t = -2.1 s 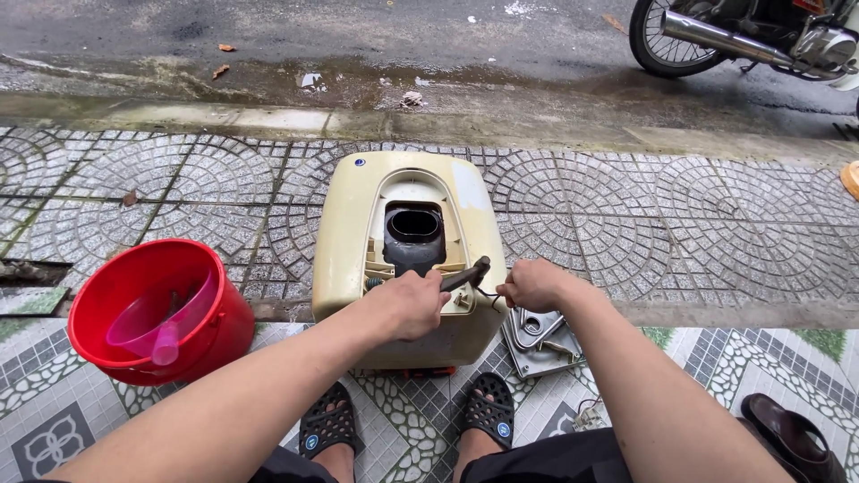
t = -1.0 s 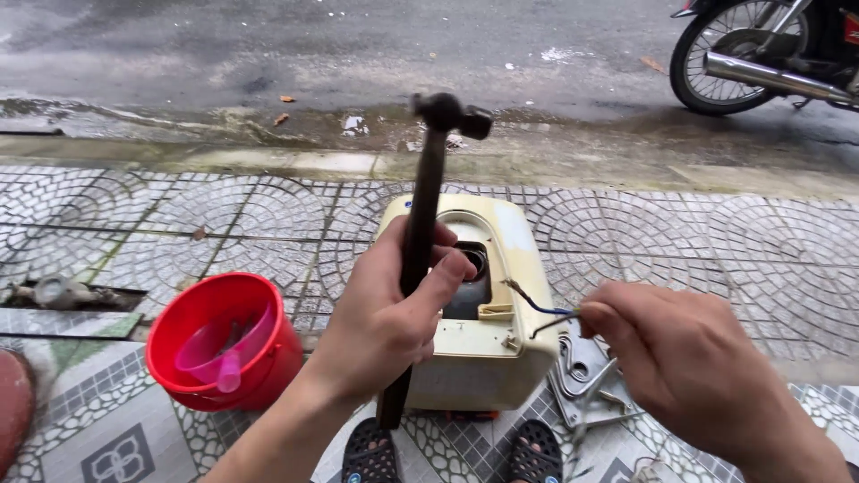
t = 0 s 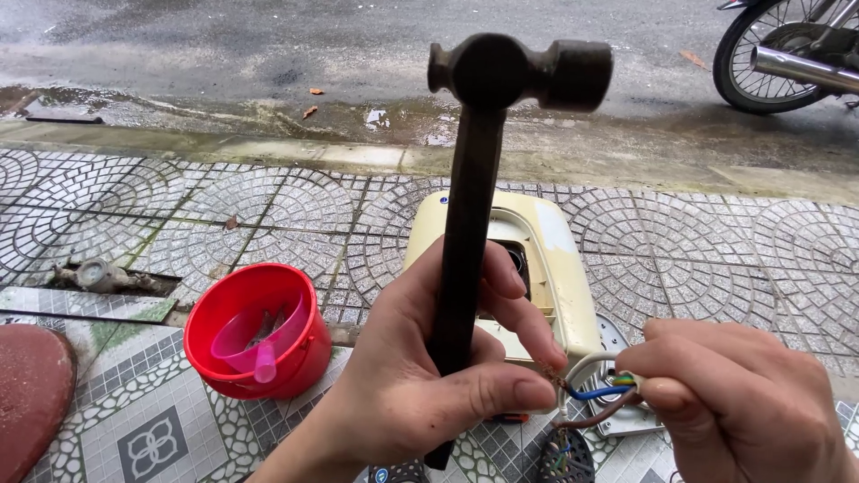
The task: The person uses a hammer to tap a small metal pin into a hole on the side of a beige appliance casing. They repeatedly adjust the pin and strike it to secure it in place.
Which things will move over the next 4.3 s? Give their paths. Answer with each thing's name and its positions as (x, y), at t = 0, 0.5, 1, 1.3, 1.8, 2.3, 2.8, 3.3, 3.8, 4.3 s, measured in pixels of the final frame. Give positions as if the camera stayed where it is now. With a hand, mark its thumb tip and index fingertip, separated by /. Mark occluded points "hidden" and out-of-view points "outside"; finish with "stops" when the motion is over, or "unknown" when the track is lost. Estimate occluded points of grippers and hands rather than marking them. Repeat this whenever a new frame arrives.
ball-peen hammer: (467, 228) (456, 224) (451, 230) (452, 233) (471, 242) (470, 239) (489, 275) (533, 340) (542, 341) (551, 350)
short white power cable with colored wires: (625, 384) (622, 387) (618, 386) (617, 386) (617, 383) (612, 382) (696, 425) (598, 336) (594, 339) (590, 341)
left hand: (539, 397)/(517, 291) (527, 385)/(505, 282) (524, 372)/(501, 274) (522, 369)/(498, 277) (534, 421)/(508, 302) (534, 386)/(510, 295) (508, 314)/(505, 304) (528, 360)/(508, 353) (536, 357)/(517, 356) (544, 372)/(525, 366)
right hand: (638, 376)/(629, 389) (629, 379)/(625, 393) (625, 379)/(619, 400) (625, 383)/(615, 403) (624, 371)/(619, 393) (617, 373)/(612, 394) (624, 309)/(651, 363) (600, 323)/(625, 347) (592, 325)/(620, 349) (594, 324)/(617, 350)

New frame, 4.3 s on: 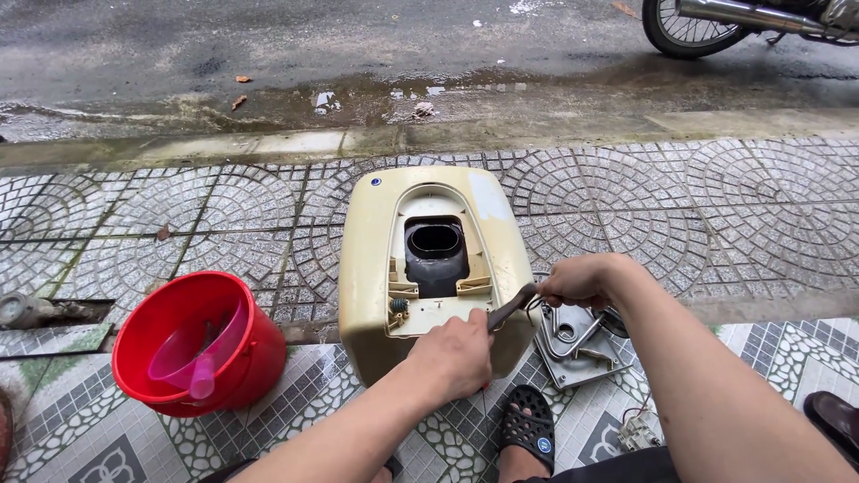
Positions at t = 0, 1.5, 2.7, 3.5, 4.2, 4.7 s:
ball-peen hammer: (494, 319) (488, 306) (497, 289) (504, 306) (502, 297) (465, 275)
short white power cable with colored wires: (536, 305) (534, 293) (529, 302) (531, 303) (528, 307) (536, 282)
left hand: (488, 342)/(471, 338) (484, 323)/(473, 328) (493, 308)/(481, 309) (501, 327)/(483, 329) (499, 317)/(483, 323) (466, 298)/(451, 293)

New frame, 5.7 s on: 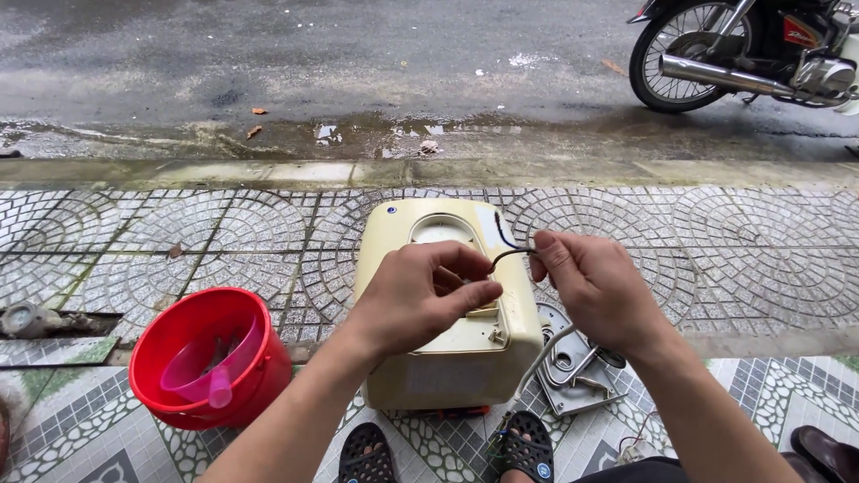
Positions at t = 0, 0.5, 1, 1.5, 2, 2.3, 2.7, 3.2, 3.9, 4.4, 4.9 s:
ball-peen hammer: (435, 314) (401, 333) (398, 332) (399, 332) (398, 334) (403, 328) (404, 329) (407, 325) (410, 320) (454, 289) (491, 304)
short white power cable with colored wires: (556, 339) (533, 330) (539, 326) (530, 319) (527, 326) (538, 337) (529, 337) (549, 336) (563, 305) (562, 363) (559, 369)
left hand: (496, 293)/(493, 276) (474, 265)/(476, 254) (483, 270)/(493, 255) (483, 256)/(487, 257) (491, 263)/(489, 274) (481, 258)/(481, 264) (480, 265)/(481, 270) (477, 263)/(478, 268) (424, 343)/(400, 311) (444, 320)/(437, 304) (485, 320)/(474, 319)
right hand: (544, 234)/(541, 286) (530, 228)/(521, 284) (542, 223)/(531, 283) (564, 212)/(541, 271) (567, 212)/(549, 271) (552, 218)/(524, 266) (520, 252)/(503, 252) (528, 251)/(535, 236) (553, 253)/(557, 244) (544, 300)/(550, 298) (539, 310)/(540, 310)

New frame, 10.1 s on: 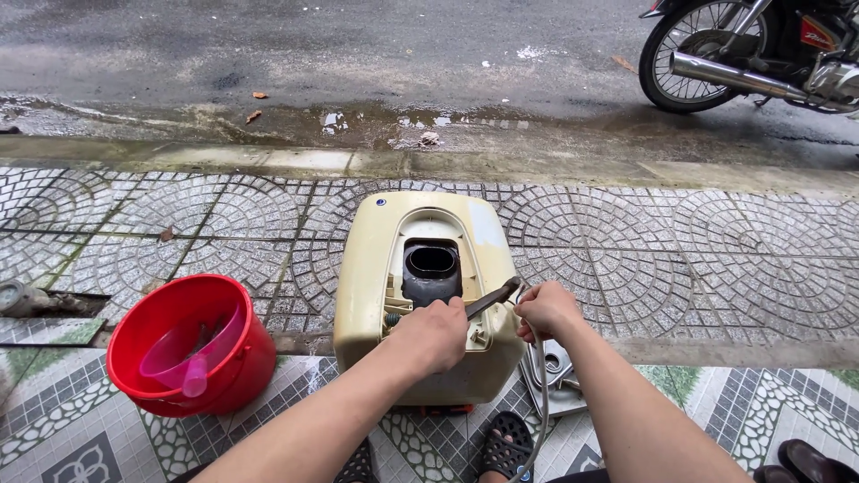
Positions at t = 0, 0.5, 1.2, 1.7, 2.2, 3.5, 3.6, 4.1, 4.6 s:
ball-peen hammer: (471, 310) (469, 308) (472, 305) (469, 302) (474, 298) (407, 199) (408, 198) (419, 202) (430, 237)
short white power cable with colored wires: (542, 369) (542, 378) (543, 377) (544, 373) (545, 373) (502, 313) (504, 310) (513, 320) (509, 317)
left hand: (454, 329)/(449, 322) (450, 331)/(445, 322) (456, 326)/(449, 320) (454, 325)/(446, 317) (468, 320)/(451, 316) (459, 313)/(438, 264) (460, 313)/(439, 265) (464, 323)/(452, 264) (458, 300)/(465, 269)
right hand: (522, 312)/(520, 311) (519, 309)/(517, 302) (518, 308)/(514, 303) (518, 307)/(515, 301) (520, 307)/(518, 300) (514, 276)/(512, 259) (511, 276)/(508, 261) (513, 286)/(508, 272) (513, 292)/(509, 278)

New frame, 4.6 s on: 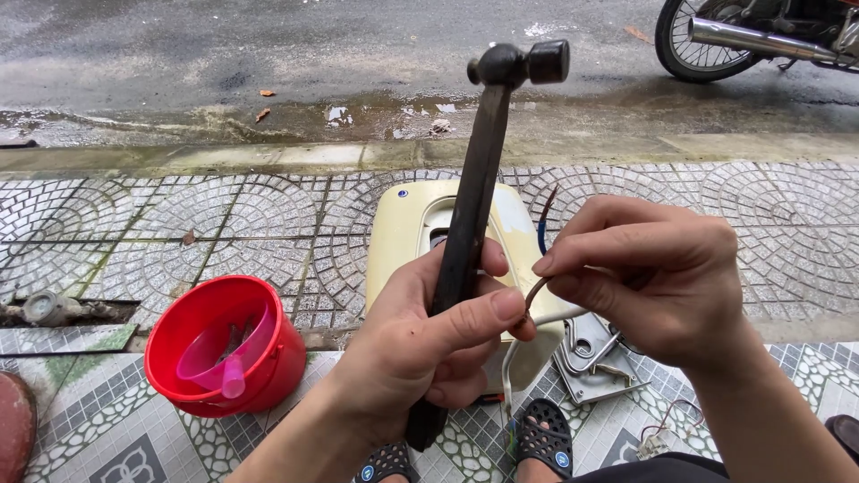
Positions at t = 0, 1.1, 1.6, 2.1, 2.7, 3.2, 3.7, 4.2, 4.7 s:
ball-peen hammer: (466, 235) (463, 256) (489, 306) (490, 301) (475, 312) (487, 287) (499, 297) stops
short white power cable with colored wires: (556, 317) (546, 331) (551, 351) stops
left hand: (504, 303)/(503, 267) (501, 309)/(482, 282) (486, 331)/(469, 325) (486, 322)/(470, 321) (453, 346)/(453, 332) (482, 312)/(467, 310) (486, 319)/(474, 314) (479, 322)/(477, 307) (477, 323)/(476, 311)
right hand: (555, 289)/(551, 275) (538, 281)/(531, 279) (539, 293)/(539, 294) (545, 297)/(540, 294) (547, 300)/(541, 299) stops

